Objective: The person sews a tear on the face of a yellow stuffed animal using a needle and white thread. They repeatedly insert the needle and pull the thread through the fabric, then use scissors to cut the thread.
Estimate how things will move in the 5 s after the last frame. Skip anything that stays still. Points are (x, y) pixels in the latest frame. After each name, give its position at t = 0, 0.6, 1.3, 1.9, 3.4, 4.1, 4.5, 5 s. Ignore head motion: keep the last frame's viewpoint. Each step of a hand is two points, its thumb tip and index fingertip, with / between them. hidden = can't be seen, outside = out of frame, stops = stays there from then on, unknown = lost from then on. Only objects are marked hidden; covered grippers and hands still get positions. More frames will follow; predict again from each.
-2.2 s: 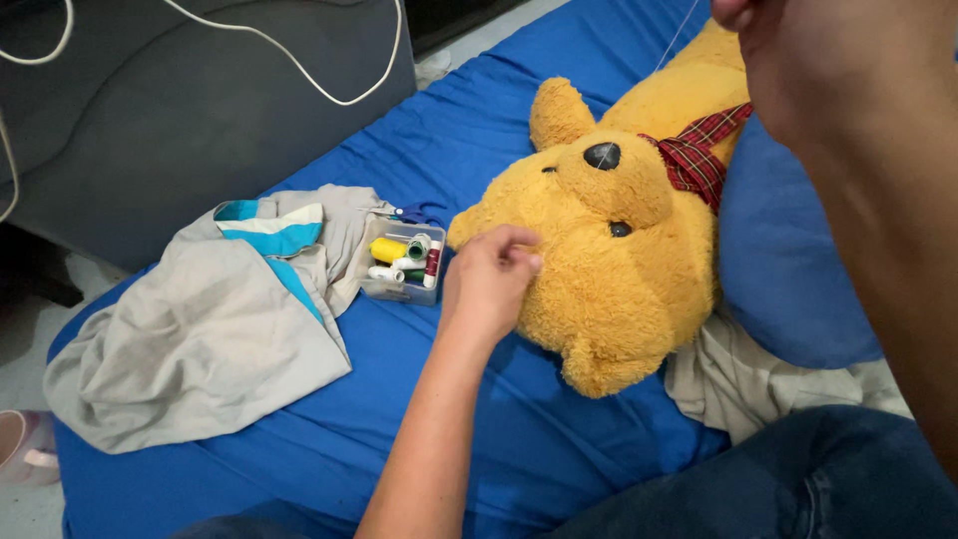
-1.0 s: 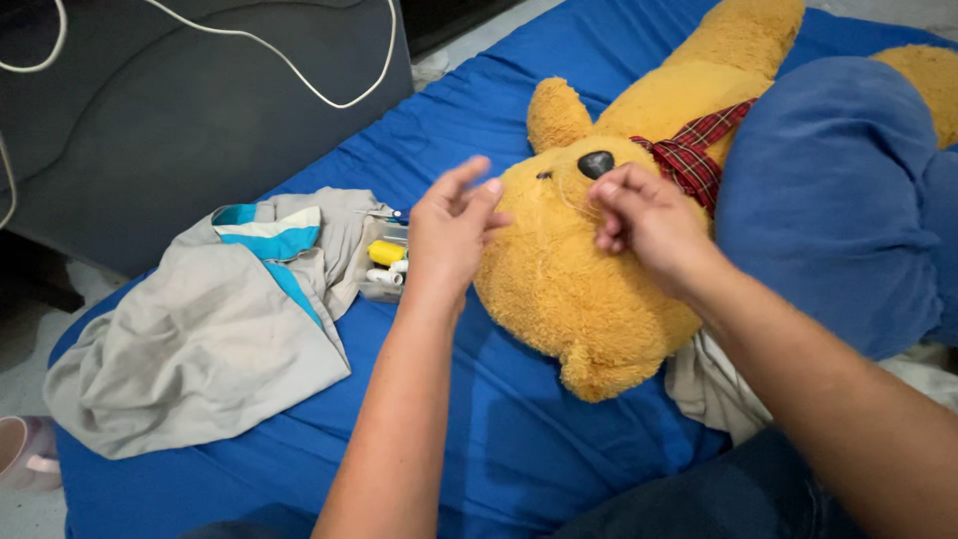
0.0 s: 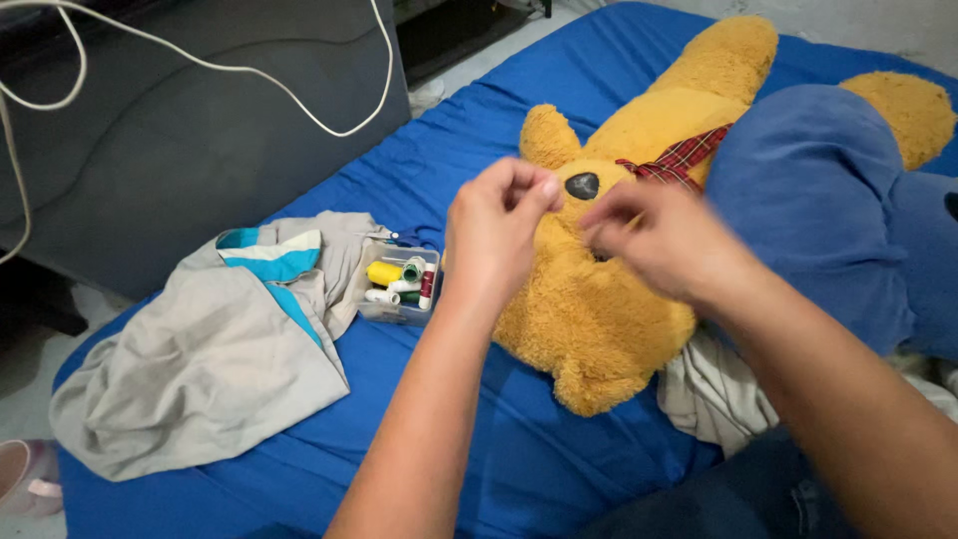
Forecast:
sewing needle: hidden hidden (723, 2) outside (545, 289) (515, 271) (501, 257) (482, 238)
white thread: hidden hidden (563, 144) (533, 236) (549, 198) (550, 190) (570, 199) (527, 255)
left hand: (550, 183)/(548, 190) (554, 204)/(567, 217) (464, 221)/(470, 235) (510, 214)/(499, 186) (526, 295)/(518, 298) (510, 273)/(512, 272) (500, 265)/(503, 270) (512, 215)/(511, 215)
right hand: (593, 221)/(597, 209) (638, 92)/(619, 111) (716, 36)/(692, 44) (687, 18)/(674, 14) (564, 292)/(567, 289) (537, 278)/(539, 275) (527, 269)/(527, 257) (546, 231)/(535, 225)

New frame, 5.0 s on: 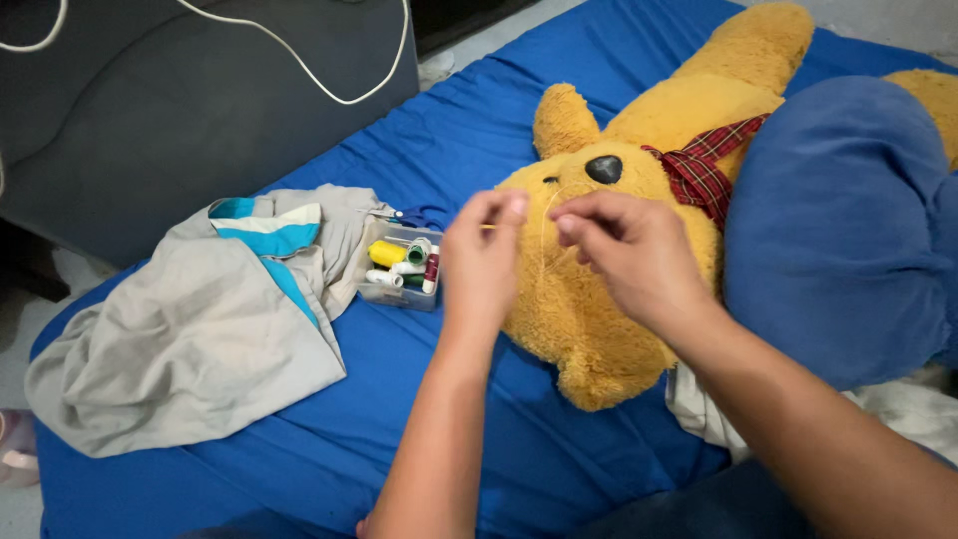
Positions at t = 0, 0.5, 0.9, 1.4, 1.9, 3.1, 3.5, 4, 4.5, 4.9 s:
sewing needle: (494, 226) (623, 204) (569, 237) (575, 189) (602, 36) (653, 50) (701, 31) hidden hidden hidden
white thread: (542, 247) (586, 215) (554, 252) (551, 239) (562, 194) (574, 158) (600, 151) (611, 218) (583, 229) (567, 238)
left hand: (528, 204)/(526, 204) (570, 207)/(566, 212) (566, 177)/(561, 192) (548, 224)/(537, 234) (542, 241)/(535, 246) (526, 183)/(531, 196) (534, 186)/(537, 190) (542, 229)/(535, 206) (466, 305)/(471, 303) (515, 270)/(508, 266)
right hand: (564, 223)/(552, 216) (614, 227)/(599, 219) (578, 251)/(574, 248) (575, 201)/(556, 204) (591, 56)/(574, 81) (651, 62)/(627, 83) (701, 40)/(676, 56) outside/(670, 5) (442, 229)/(434, 246) (536, 319)/(534, 331)

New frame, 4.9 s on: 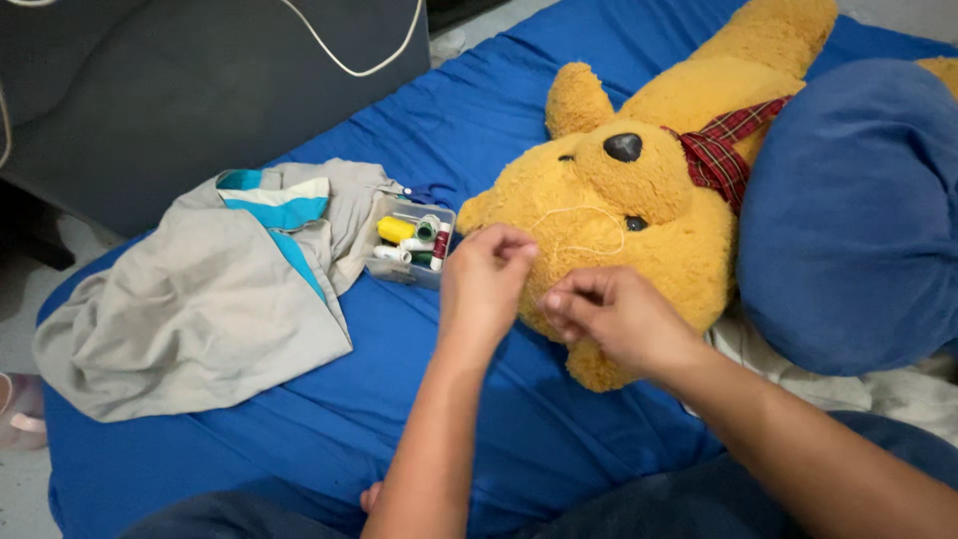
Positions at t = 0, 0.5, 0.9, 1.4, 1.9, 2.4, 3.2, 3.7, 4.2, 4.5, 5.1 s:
sewing needle: hidden (572, 264) (570, 262) (567, 260) (556, 262) (549, 246) (582, 145) (664, 15) (758, 6) (716, 94) (674, 161)
white thread: (584, 217) (573, 214) (568, 213) (565, 212) (566, 211) (571, 208) (549, 247) (576, 209) (587, 234) (605, 184) (592, 212)
left hand: (529, 249)/(522, 245) (560, 261)/(546, 267) (551, 262)/(542, 267) (549, 262)/(539, 267) (552, 261)/(542, 267) (544, 242)/(544, 242) (539, 211)/(527, 200) (556, 232)/(551, 223) (569, 199)/(571, 199) (578, 178)/(586, 179) (689, 210)/(689, 207)
right hand: (550, 299)/(547, 311) (587, 281)/(589, 273) (584, 273)/(589, 266) (579, 266)/(583, 259) (567, 258)/(572, 254) (568, 260)/(568, 251) (579, 166)/(571, 175) (644, 68)/(629, 80) (720, 59)/(699, 69) (690, 130)/(676, 140) (646, 215)/(627, 204)

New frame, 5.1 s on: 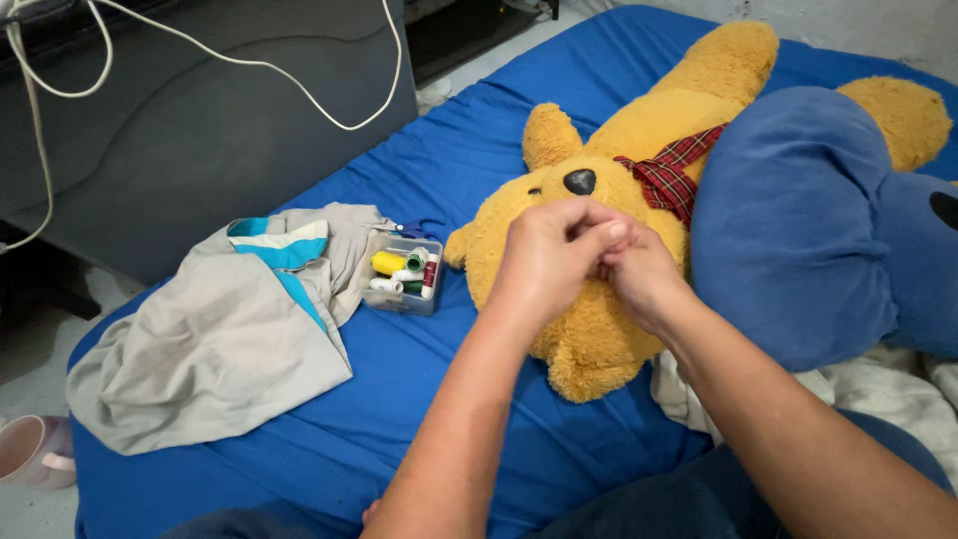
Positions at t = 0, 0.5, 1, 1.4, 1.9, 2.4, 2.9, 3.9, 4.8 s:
sewing needle: (610, 185) (602, 217) (596, 213) (594, 212) (590, 220) (673, 96) (621, 169) (542, 280) (533, 281)
white thread: (543, 233) (542, 250) (546, 230) (551, 228) (552, 234) (610, 214) (566, 202) (502, 241) (501, 242)
yellow teddy bear: (606, 234) (606, 234) (602, 240) (603, 239) (602, 235) (602, 235) (602, 235) (580, 231) (582, 235)
left hand: (615, 227)/(618, 224) (507, 272)/(510, 265) (544, 272)/(528, 280) (545, 265)/(539, 271) (555, 263)/(554, 270) (662, 342)/(646, 288) (536, 290)/(513, 276) (518, 278)/(511, 283) (515, 279)/(509, 286)
right hand: (597, 233)/(579, 225) (591, 235)/(584, 243) (586, 233)/(578, 240) (585, 233)/(578, 241) (582, 236)/(574, 242) (657, 120)/(653, 131) (640, 3)/(631, 13) (554, 292)/(556, 286) (554, 282)/(555, 280)

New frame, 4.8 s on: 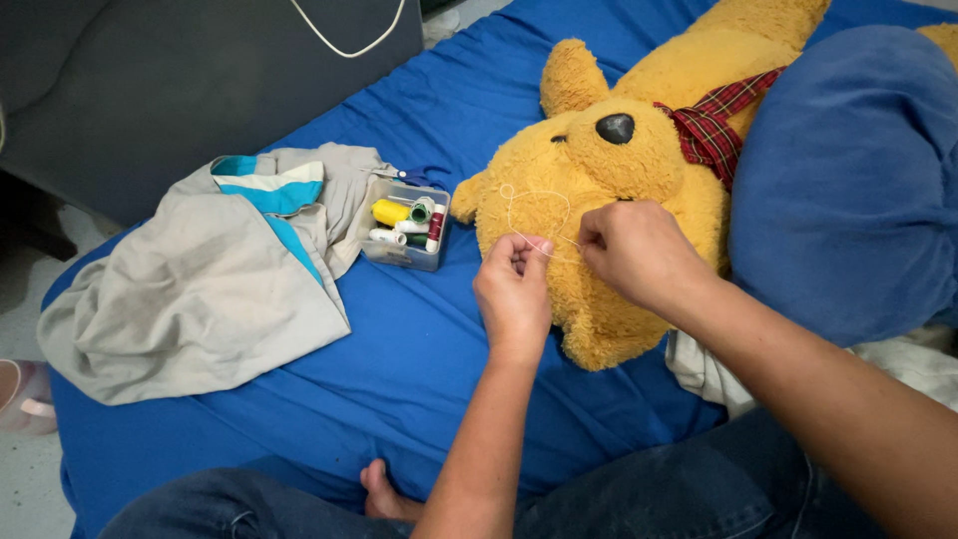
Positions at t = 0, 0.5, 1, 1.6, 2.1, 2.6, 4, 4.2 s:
sewing needle: (566, 244) (556, 234) (542, 243) (540, 246) (538, 249) (658, 82) hidden hidden
white thread: (533, 199) (533, 198) (518, 201) (516, 202) (516, 201) (586, 171) (592, 151) (601, 151)
left hand: (547, 242)/(539, 250) (546, 241)/(539, 235) (545, 243)/(540, 230) (557, 245)/(549, 222) (536, 253)/(545, 229) (530, 194)/(540, 208) (558, 219)/(551, 213) (568, 221)/(561, 213)
right hand: (590, 246)/(590, 245) (580, 241)/(576, 236) (556, 223)/(556, 210) (560, 237)/(553, 211) (552, 220)/(552, 216) (652, 99)/(635, 105) outside outside

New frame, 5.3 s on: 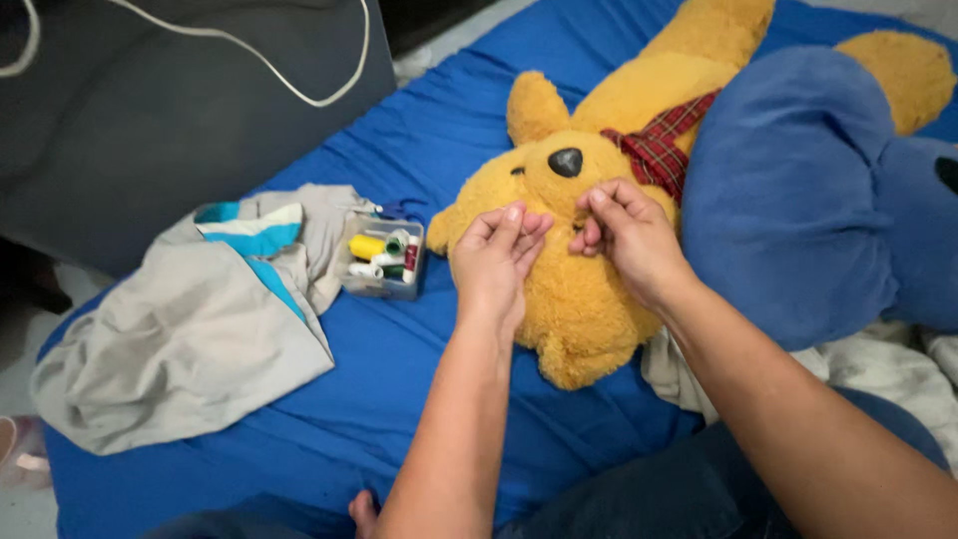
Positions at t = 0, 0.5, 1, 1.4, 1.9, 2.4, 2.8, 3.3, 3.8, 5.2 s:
sewing needle: (596, 183) (586, 189) (619, 124) (655, 52) (520, 85) (513, 249) (596, 78) (403, 155) (527, 281) (502, 268)
white thread: (557, 213) (558, 220) (582, 222) (563, 249) (547, 244) (562, 193) (557, 214) (532, 228) (509, 242) (487, 241)
yellow teddy bear: (593, 222) (593, 222) (593, 222) (593, 222) (569, 225) (563, 218) stops
left hand: (515, 210)/(522, 212) (528, 219)/(538, 219) (588, 244)/(589, 232) (500, 273)/(485, 250) (518, 273)/(484, 258) (510, 269)/(487, 261) (514, 277)/(486, 263) (513, 280)/(488, 255) (505, 273)/(494, 273) (505, 271)/(497, 263)
right hand: (598, 196)/(586, 208) (588, 195)/(576, 206) (611, 152)/(600, 163) (661, 81)/(633, 67) (523, 105)/(507, 95) (523, 254)/(519, 241) (581, 102)/(583, 109) (416, 179)/(418, 191) (546, 282)/(551, 277) (514, 265)/(520, 258)

